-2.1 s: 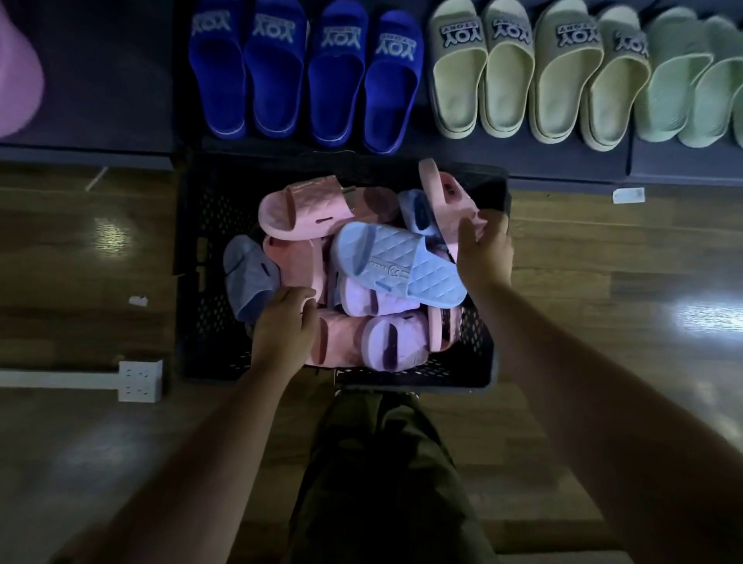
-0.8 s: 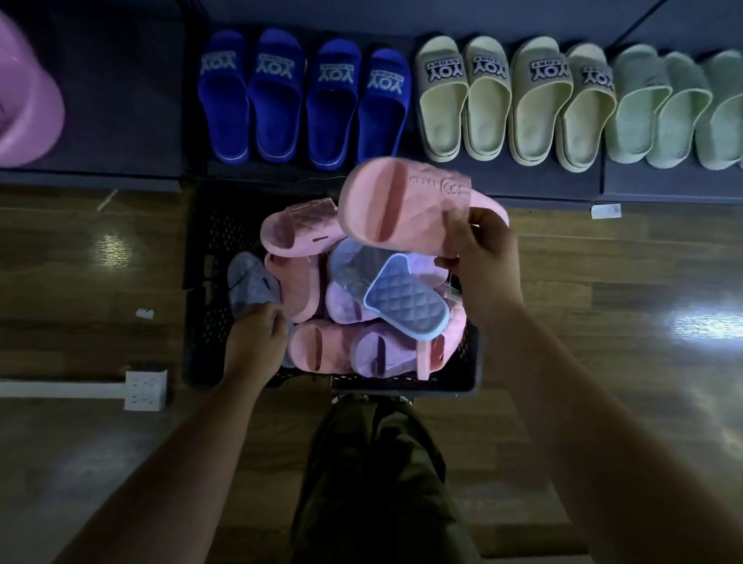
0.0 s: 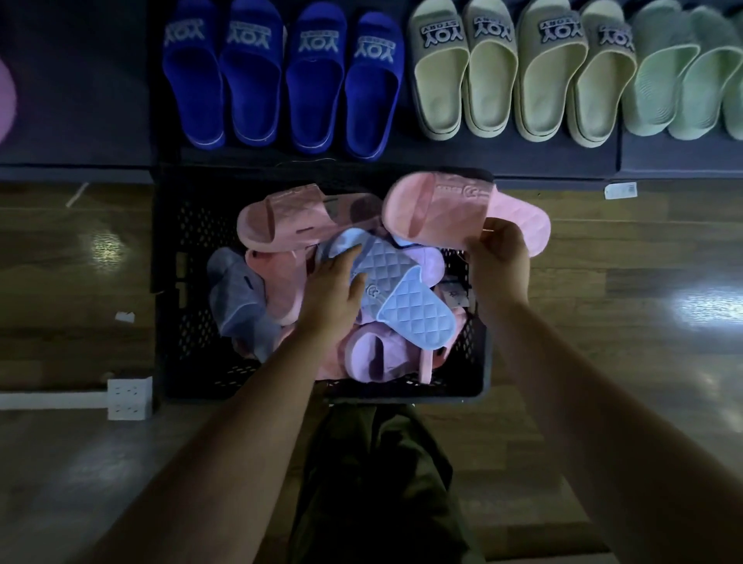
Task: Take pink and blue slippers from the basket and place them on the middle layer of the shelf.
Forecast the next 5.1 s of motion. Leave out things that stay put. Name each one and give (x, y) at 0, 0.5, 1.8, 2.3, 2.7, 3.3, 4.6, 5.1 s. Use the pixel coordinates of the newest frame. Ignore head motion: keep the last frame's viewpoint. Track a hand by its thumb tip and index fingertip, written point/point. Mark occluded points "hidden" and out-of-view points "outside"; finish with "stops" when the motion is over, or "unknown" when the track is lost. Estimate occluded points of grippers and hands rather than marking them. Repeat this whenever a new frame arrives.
pink quilted slipper: (462, 214) (469, 226) (463, 221) (461, 229) (500, 239) (530, 237) (528, 204) (701, 187)
pink quilted slipper with barcode tag: (443, 340) (443, 340) (427, 335) (436, 330) (462, 327) (477, 315) (455, 293) (557, 319)
light blue quilted slipper: (390, 287) (354, 298) (334, 295) (324, 303) (266, 334) (345, 279) (365, 294) (405, 284)
light blue quilted slipper: (382, 216) (382, 216) (382, 216) (382, 216) (382, 216) (382, 216) (423, 196) hidden
left hand: (361, 275)/(355, 251) (328, 264)/(313, 269) (287, 252)/(289, 268) (295, 258)/(281, 288) (223, 264)/(224, 290) (319, 221)/(300, 232) (378, 268)/(401, 263) (402, 183)/(406, 186)
right hand: (473, 241)/(477, 227) (466, 274)/(467, 284) (438, 302)/(462, 274) (450, 293)/(446, 256) (493, 296)/(507, 267) (507, 253)/(520, 256) (523, 226)/(518, 227) (728, 232)/outside

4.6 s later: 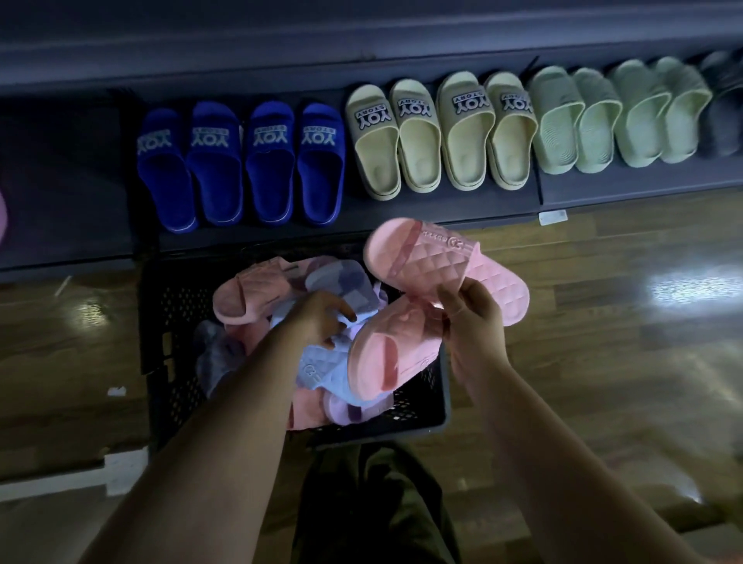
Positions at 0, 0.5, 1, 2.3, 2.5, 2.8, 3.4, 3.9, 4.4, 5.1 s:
pink quilted slipper: (445, 267) (528, 270) hidden hidden hidden hidden hidden hidden hidden hidden
pink quilted slipper with barcode tag: (397, 347) (445, 367) outside hidden hidden hidden hidden hidden hidden hidden
light blue quilted slipper: (323, 358) (323, 353) outside hidden hidden hidden hidden hidden hidden hidden
light blue quilted slipper: (346, 291) (329, 274) hidden hidden hidden hidden hidden hidden hidden hidden
left hand: (337, 328)/(354, 324) (325, 290)/(326, 295) unknown
right hand: (439, 288)/(436, 290) (540, 306)/(558, 289) unknown

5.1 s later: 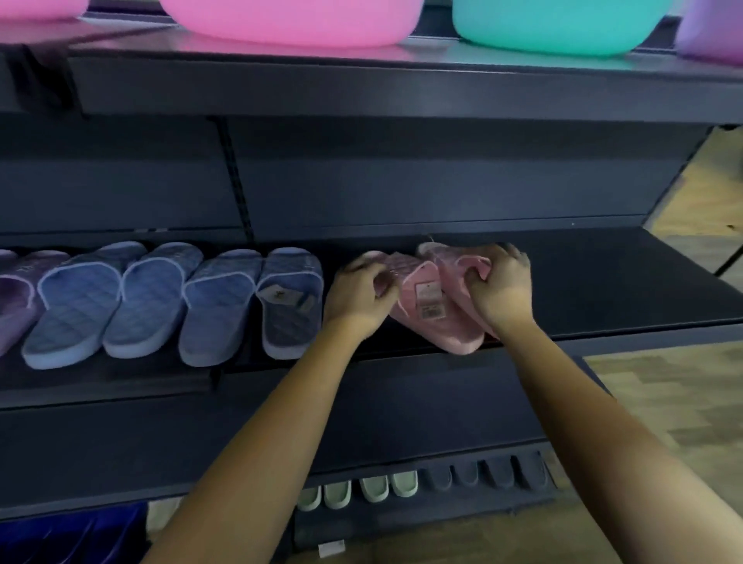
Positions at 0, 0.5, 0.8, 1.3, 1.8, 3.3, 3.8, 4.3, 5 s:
pink quilted slipper: (464, 281) (465, 287) (449, 288) (423, 289) (423, 288) hidden hidden hidden hidden
pink quilted slipper with barcode tag: (420, 300) (410, 294) (371, 298) (372, 296) (366, 295) hidden hidden hidden hidden
left hand: (394, 283)/(386, 273) (384, 280)/(383, 270) (341, 270)/(352, 259) (373, 272)/(361, 245) (367, 273)/(361, 245) outside outside outside outside
right hand: (474, 269)/(465, 261) (504, 280)/(491, 267) (478, 274)/(475, 264) (458, 281)/(450, 268) (446, 279)/(442, 256) outside outside outside outside

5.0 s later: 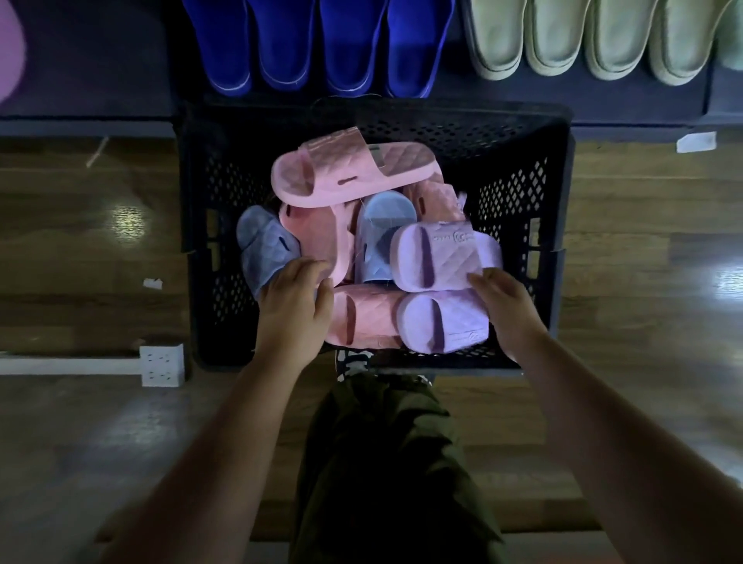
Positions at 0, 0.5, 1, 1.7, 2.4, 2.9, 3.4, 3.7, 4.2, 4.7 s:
lavender quilted slipper: (445, 256) (501, 177) (494, 213) (475, 225) (478, 226) (546, 196) hidden hidden hidden hidden
lavender quilted slipper: (442, 321) (476, 267) (471, 296) (460, 305) (468, 309) (500, 306) hidden hidden hidden hidden
pink quilted slipper with white tag: (351, 169) (351, 167) (357, 195) (362, 245) (368, 249) (357, 188) hidden hidden hidden hidden
pink quilted slipper: (366, 317) (366, 317) (366, 317) (366, 317) (381, 317) (366, 290) hidden hidden hidden hidden
left hand: (328, 280)/(329, 269) (326, 172)/(318, 156) (353, 224)/(338, 206) (380, 294)/(358, 257) (367, 297)/(362, 262) (358, 232)/(355, 199) unknown
right hand: (465, 277)/(463, 284) (528, 209)/(530, 221) (524, 246)/(521, 249) (507, 255)/(504, 256) (513, 255)/(507, 255) (579, 235)/(571, 245) unknown

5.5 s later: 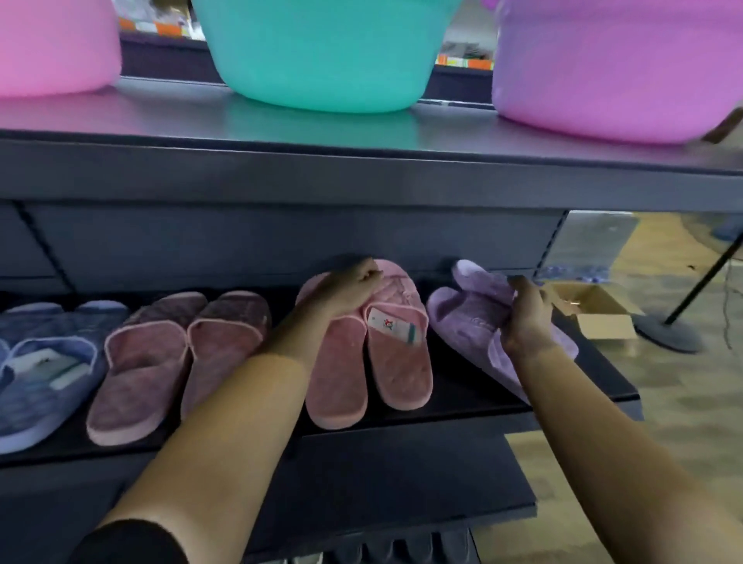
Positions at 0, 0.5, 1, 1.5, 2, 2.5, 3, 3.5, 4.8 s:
lavender quilted slipper: (505, 300) (515, 316) (519, 321) (519, 321) (519, 321) (526, 310) (530, 321) (526, 328) (524, 344)
lavender quilted slipper: (482, 337) (477, 344) (497, 353) (497, 353) (497, 353) (497, 353) (480, 354) (452, 344) (448, 344)
pink quilted slipper with white tag: (396, 334) (393, 344) (393, 343) (385, 344) (374, 350) (380, 350) (380, 350) (380, 350) (383, 343)
pink quilted slipper: (336, 355) (331, 358) (332, 355) (316, 351) (302, 350) (293, 359) stops
left hand: (381, 275)/(374, 286) (353, 281)/(345, 290) (358, 363)/(314, 308) (349, 390)/(298, 335) (343, 379)/(324, 347) (491, 366)/(486, 358) (507, 349)/(452, 339) (492, 387)/(441, 350) (438, 399)/(416, 380)
right hand: (509, 273)/(504, 278) (488, 309)/(491, 302) (392, 364)/(400, 343) (367, 380)/(385, 349) (400, 354)/(404, 351) (545, 341)/(547, 332) (533, 362)/(533, 347) (522, 369)/(523, 360) (466, 380)/(454, 360)

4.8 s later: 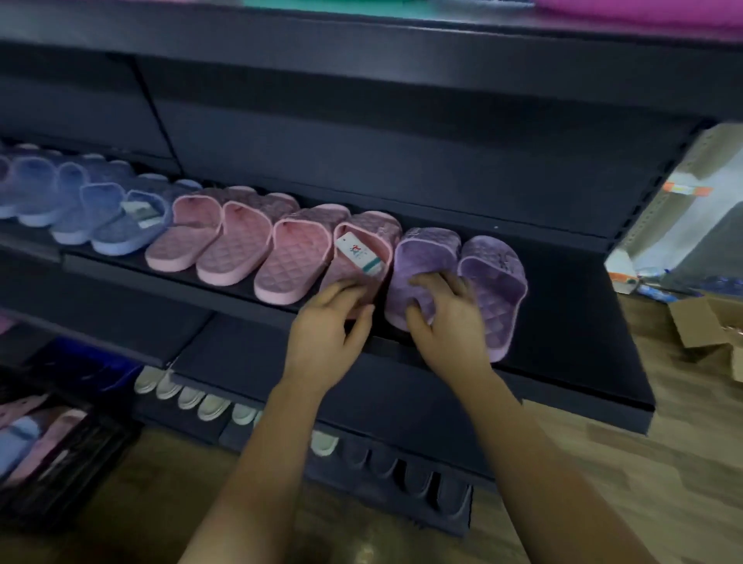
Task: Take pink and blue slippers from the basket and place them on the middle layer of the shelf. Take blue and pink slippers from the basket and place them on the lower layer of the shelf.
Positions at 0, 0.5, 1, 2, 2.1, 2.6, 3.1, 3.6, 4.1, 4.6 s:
left hand: (370, 308)/(366, 290) outside outside outside outside outside outside outside outside (1, 429)/(17, 425)
right hand: (414, 306)/(412, 284) (9, 433)/outside outside outside outside outside (25, 431)/(33, 430) (39, 439)/(47, 432) (37, 443)/(45, 442) (39, 448)/(44, 447)

